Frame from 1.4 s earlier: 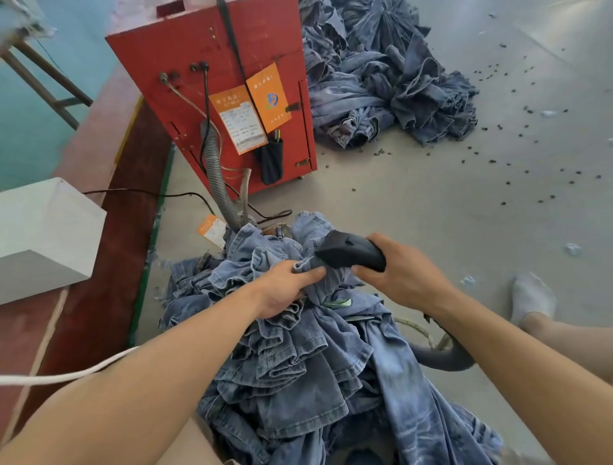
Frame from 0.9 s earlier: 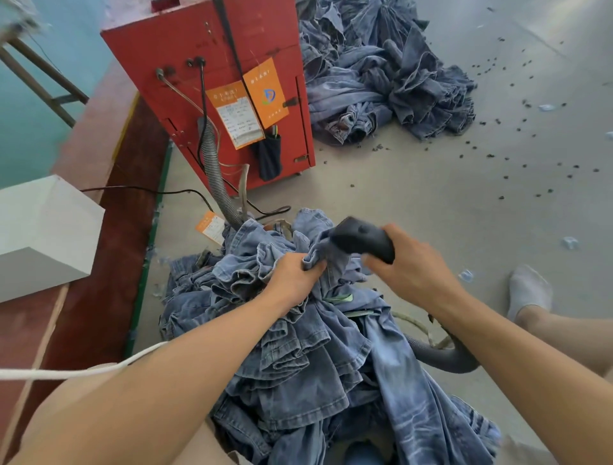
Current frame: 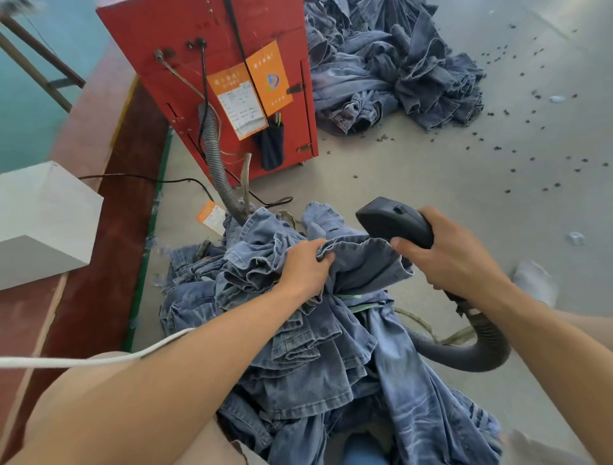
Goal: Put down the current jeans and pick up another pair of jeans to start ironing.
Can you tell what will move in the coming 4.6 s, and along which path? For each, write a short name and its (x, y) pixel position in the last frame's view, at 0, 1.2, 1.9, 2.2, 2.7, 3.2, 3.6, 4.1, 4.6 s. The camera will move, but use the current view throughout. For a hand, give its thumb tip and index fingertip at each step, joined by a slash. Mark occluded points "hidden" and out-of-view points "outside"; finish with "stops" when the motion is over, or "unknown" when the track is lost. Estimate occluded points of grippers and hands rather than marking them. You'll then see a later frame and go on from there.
black handheld tool with hose: (396, 221) (393, 252) (403, 237) (405, 237) (408, 261) (410, 229) (386, 242) (386, 226) (300, 263)
left hand: (328, 251)/(328, 261) (333, 248)/(334, 241) (338, 254)/(342, 263) (336, 286)/(339, 263) (344, 268)/(347, 261) (348, 273)/(349, 263) (351, 278)/(353, 270) (350, 284)/(353, 275) (339, 340)/(346, 308)
right hand: (393, 238)/(406, 230) (396, 270)/(398, 255) (402, 255)/(408, 239) (403, 255)/(410, 238) (412, 279)/(410, 261) (409, 250)/(414, 235) (388, 261)/(391, 244) (386, 245)/(393, 230) (307, 273)/(311, 255)

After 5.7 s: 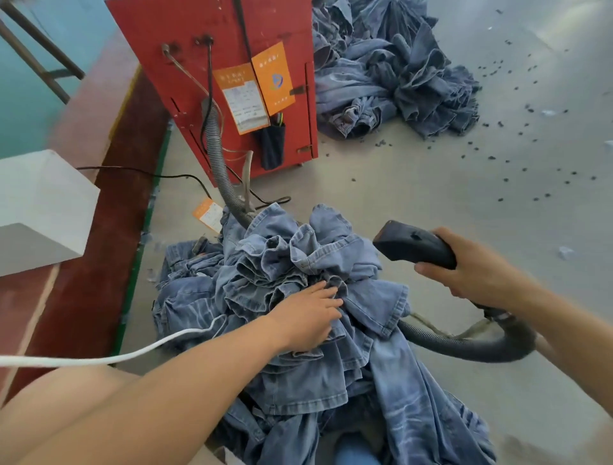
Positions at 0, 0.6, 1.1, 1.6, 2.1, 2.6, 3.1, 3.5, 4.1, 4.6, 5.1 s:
black handheld tool with hose: (416, 244) (460, 264) (385, 262) (343, 257) (334, 242) (364, 297) (381, 259) (301, 291) (284, 266) (286, 225) (294, 223)
tied bundle of blue jeans: (305, 321) (326, 314) (310, 317) (301, 319) (303, 316) (295, 320) (293, 324) (295, 326) (287, 331) (292, 330) (294, 327)
left hand: (332, 319)/(342, 306) (382, 288)/(381, 286) (302, 267)/(307, 258) (306, 254)/(310, 253) (298, 246)/(302, 252) (252, 209)/(265, 216) (237, 215)/(248, 227) (242, 291)/(240, 320) (242, 274)/(242, 276) (253, 282)/(254, 288) (256, 273)/(257, 279)
right hand: (416, 265)/(420, 249) (456, 284)/(464, 268) (388, 281)/(389, 263) (348, 274)/(351, 255) (339, 261)/(340, 242) (373, 314)/(363, 293) (384, 282)/(380, 258) (306, 308)/(302, 283) (288, 281)/(288, 261) (293, 245)/(290, 228) (299, 244)/(300, 228)

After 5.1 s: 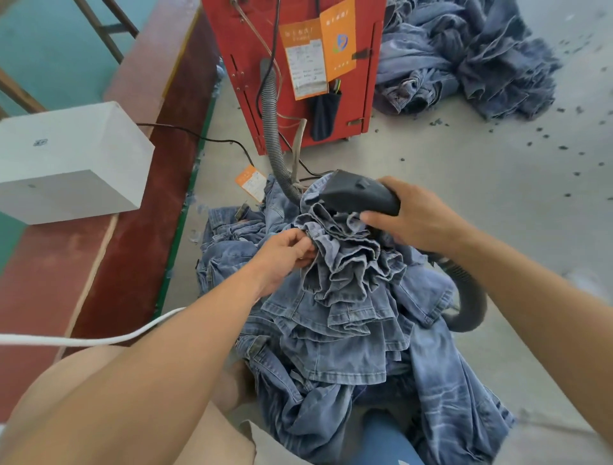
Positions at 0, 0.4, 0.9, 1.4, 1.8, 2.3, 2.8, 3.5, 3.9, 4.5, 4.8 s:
black handheld tool with hose: (360, 194) (403, 250) (364, 273) (335, 247) (389, 203) (359, 198) (405, 203) (402, 213) (411, 213) (408, 203) (399, 204)
left hand: (308, 242)/(310, 248) (287, 255)/(282, 241) (298, 263)/(293, 230) (295, 265)/(304, 237) (290, 260)/(298, 236) (321, 240)/(309, 253) (323, 216)/(336, 197) (337, 223)/(341, 215) (343, 218)/(342, 216) (351, 226)/(360, 219) (344, 240)/(354, 236)
right hand: (363, 215)/(365, 199) (407, 272)/(405, 251) (370, 288)/(362, 265) (340, 263)/(336, 236) (387, 227)/(393, 205) (359, 219)/(364, 198) (403, 228)/(411, 210) (401, 236)/(404, 210) (409, 236)/(412, 211) (405, 224)/(413, 204) (397, 226)/(403, 207)

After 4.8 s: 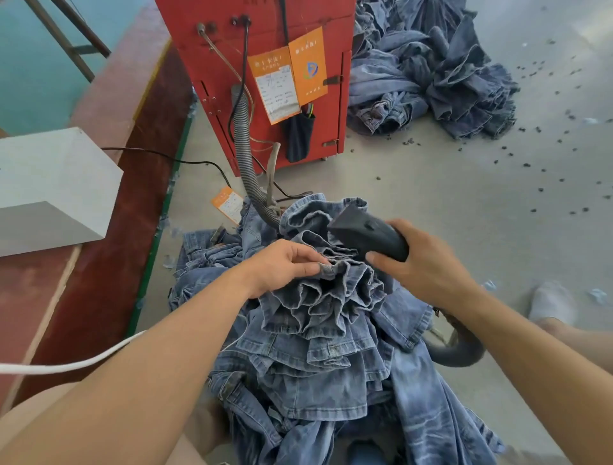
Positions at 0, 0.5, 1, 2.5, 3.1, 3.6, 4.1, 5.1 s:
black handheld tool with hose: (369, 233) (420, 226) (401, 223) (393, 217) (384, 221) (373, 238) (382, 229) (422, 263)
left hand: (317, 268)/(328, 264) (343, 204)/(331, 176) (335, 211)/(339, 223) (331, 220)/(340, 225) (331, 220)/(345, 222) (336, 228)/(348, 231) (336, 230)/(347, 232) (310, 207)/(313, 221)
right hand: (368, 256)/(374, 236) (415, 248)/(424, 236) (397, 249)/(404, 228) (391, 239)/(397, 227) (383, 239)/(388, 223) (382, 255)/(377, 229) (388, 246)/(384, 220) (437, 293)/(443, 264)

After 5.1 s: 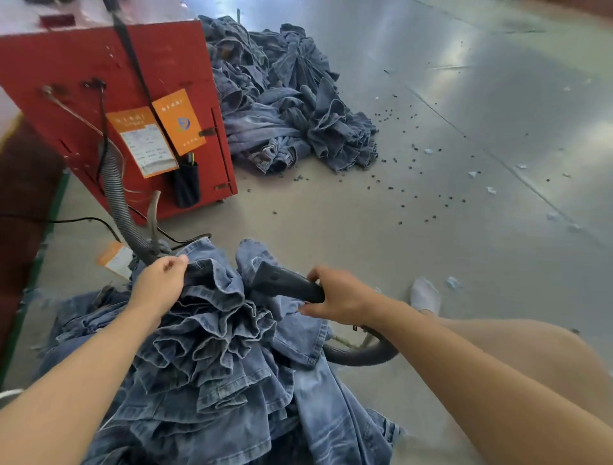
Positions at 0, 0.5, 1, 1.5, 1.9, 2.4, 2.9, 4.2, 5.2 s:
black handheld tool with hose: (287, 284) (326, 231) (285, 263) (301, 240) (349, 276) (353, 282) (324, 293) (309, 308) (329, 282)
tied bundle of blue jeans: (216, 369) (221, 371) (215, 369) (207, 367) (224, 363) (236, 353) (223, 367) (215, 341) (223, 331)
left hand: (181, 251)/(189, 263) (190, 286)/(187, 280) (177, 298)/(183, 268) (189, 279)/(195, 267) (290, 394)/(302, 341) (268, 306)/(278, 293) (214, 337)/(194, 277) (146, 317)/(156, 295) (233, 300)/(231, 295)
right hand: (300, 308)/(307, 282) (328, 265)/(337, 243) (299, 286)/(299, 272) (309, 266)/(315, 251) (362, 300)/(365, 279) (366, 304)/(370, 285) (339, 315)/(342, 295) (330, 326)/(324, 311) (342, 312)/(342, 297)

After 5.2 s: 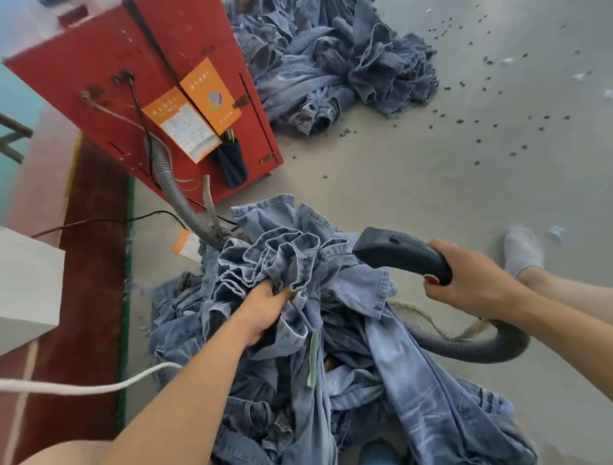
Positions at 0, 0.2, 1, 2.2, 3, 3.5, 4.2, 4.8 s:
black handheld tool with hose: (402, 252) (395, 261) (361, 274) (387, 211) (384, 241) (337, 239) (324, 251) (340, 274)
tied bundle of blue jeans: (292, 312) (289, 312) (285, 321) (311, 317) (320, 310) (308, 316) (298, 320) (309, 308)
left hand: (297, 280)/(294, 274) (292, 278)/(293, 273) (313, 302)/(307, 285) (244, 287)/(255, 282) (298, 278)/(260, 291) (332, 335)/(348, 332) (322, 348)/(325, 334) (259, 285)/(246, 274)
right hand: (421, 284)/(421, 268) (417, 290)/(413, 273) (393, 298)/(380, 282) (404, 252)/(404, 232) (411, 279)/(400, 256) (346, 277)/(354, 264) (331, 286)/(340, 271) (353, 311)/(359, 290)

